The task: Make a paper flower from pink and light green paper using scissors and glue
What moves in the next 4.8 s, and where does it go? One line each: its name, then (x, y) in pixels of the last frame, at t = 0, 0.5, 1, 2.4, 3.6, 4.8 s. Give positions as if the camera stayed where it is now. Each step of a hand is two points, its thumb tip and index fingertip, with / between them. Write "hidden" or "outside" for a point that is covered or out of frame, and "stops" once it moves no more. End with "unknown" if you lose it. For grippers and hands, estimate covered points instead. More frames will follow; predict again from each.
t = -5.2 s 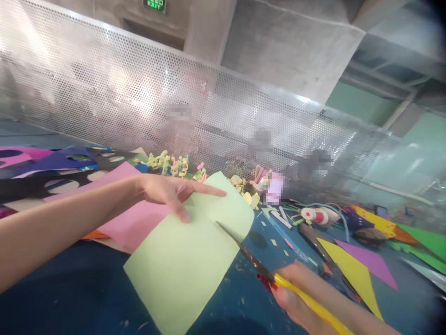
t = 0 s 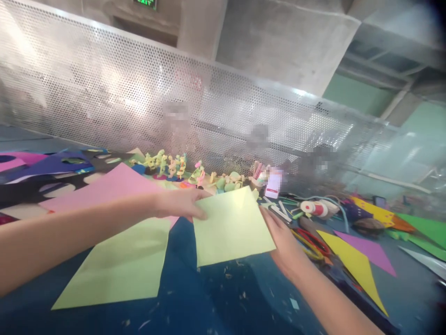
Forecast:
small light green paper rectangle: (232, 226) (222, 241) (224, 231) (217, 229) (218, 235) (219, 236)
left hand: (211, 220)/(224, 205) (212, 213)/(218, 218) (211, 215)/(214, 212) (202, 191)/(214, 200) (210, 219)/(216, 203) (216, 214)/(214, 223)
right hand: (260, 208)/(250, 206) (244, 228)/(243, 219) (239, 233)/(237, 220) (240, 231)/(231, 221) (235, 237)/(232, 227) (235, 237)/(232, 225)

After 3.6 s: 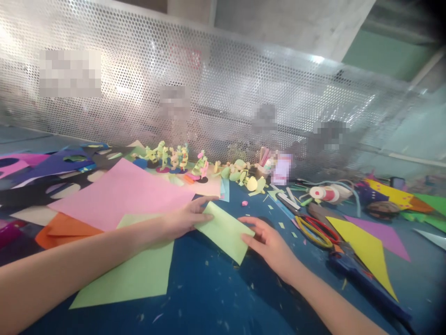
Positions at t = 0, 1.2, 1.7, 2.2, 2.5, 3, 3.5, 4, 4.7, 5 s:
small light green paper rectangle: (224, 231) (226, 232) (226, 233) (226, 233) (226, 233) (231, 245) (239, 274) (236, 259) (231, 243) (230, 236)
left hand: (216, 216)/(221, 197) (222, 211)/(220, 218) (222, 216)/(215, 220) (222, 214)/(220, 216) (221, 213)/(210, 219) (225, 220)/(216, 226) (237, 246)/(230, 243) (231, 222)/(213, 234) (222, 212)/(216, 225) (218, 207)/(212, 220)
right hand: (242, 233)/(239, 221) (242, 233)/(239, 219) (244, 232)/(240, 219) (243, 231)/(240, 219) (243, 232)/(239, 220) (246, 227)/(238, 225) (241, 239)/(238, 244) (245, 232)/(243, 239) (250, 223)/(270, 239) (255, 218)/(260, 230)

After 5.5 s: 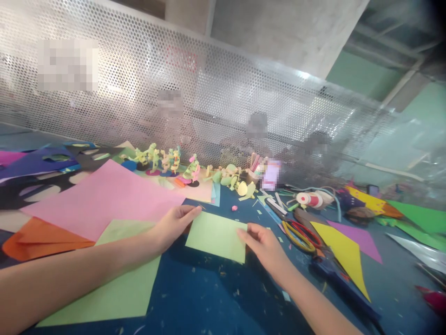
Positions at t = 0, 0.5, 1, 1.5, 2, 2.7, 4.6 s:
scissors with yellow and red handles: (295, 232) (295, 232) (295, 232) (295, 232) (295, 232) (295, 232) (271, 260)
small light green paper rectangle: (217, 236) (222, 231) (223, 235) (228, 242) (220, 229) (224, 232) (204, 209)
left hand: (204, 209)/(205, 220) (208, 221)/(204, 222) (205, 209)/(209, 202) (210, 226)/(212, 206) (205, 215)/(197, 204) (210, 234)/(219, 211) (192, 204)/(204, 180)
right hand: (238, 229)/(249, 244) (245, 224)/(247, 211) (239, 229)/(236, 237) (252, 219)/(245, 238) (241, 235)/(236, 220) (257, 215)/(245, 222) (260, 256)/(276, 280)

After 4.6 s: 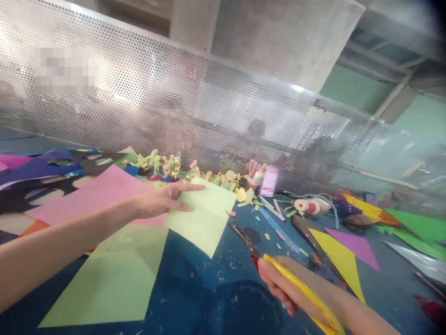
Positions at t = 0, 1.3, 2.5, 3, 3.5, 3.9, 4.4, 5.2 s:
scissors with yellow and red handles: (268, 265) (253, 273) (243, 275) (238, 271) (237, 271) (231, 271) (230, 272) (224, 268)
small light green paper rectangle: (203, 214) (201, 230) (201, 233) (200, 230) (202, 224) (206, 231) (207, 226) (210, 226)
left hand: (193, 209)/(205, 186) (191, 222)/(211, 200) (184, 235)/(210, 207) (181, 231)/(209, 202) (181, 230)/(210, 202) (178, 242)/(213, 208) (178, 245)/(214, 208) (181, 246)/(215, 210)
right hand: (257, 260)/(273, 285) (247, 270)/(267, 302) (241, 279)/(247, 333) (235, 276)/(255, 304) (239, 274)/(252, 326) (232, 273)/(235, 323) (227, 275)/(245, 297) (222, 267)/(243, 304)

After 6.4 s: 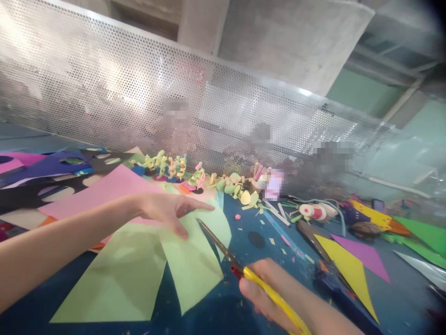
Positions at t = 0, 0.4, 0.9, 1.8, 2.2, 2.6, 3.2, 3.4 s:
scissors with yellow and red handles: (244, 272) (295, 237) (298, 234) (293, 230) stops
small light green paper rectangle: (216, 226) (191, 227) (209, 203) (210, 258) stops
light green paper offcut: (192, 268) (149, 247) (151, 253) stops
left hand: (185, 239)/(213, 209) (165, 223)/(189, 210) (200, 196)/(204, 170) (218, 239)/(221, 243) (218, 236)/(219, 242) stops
right hand: (235, 281)/(263, 298) (286, 233)/(303, 241) (280, 221)/(289, 229) (243, 232)/(234, 244) (243, 235)/(237, 244) (242, 238)/(236, 245) (237, 239)/(232, 242) (238, 238)/(232, 244)

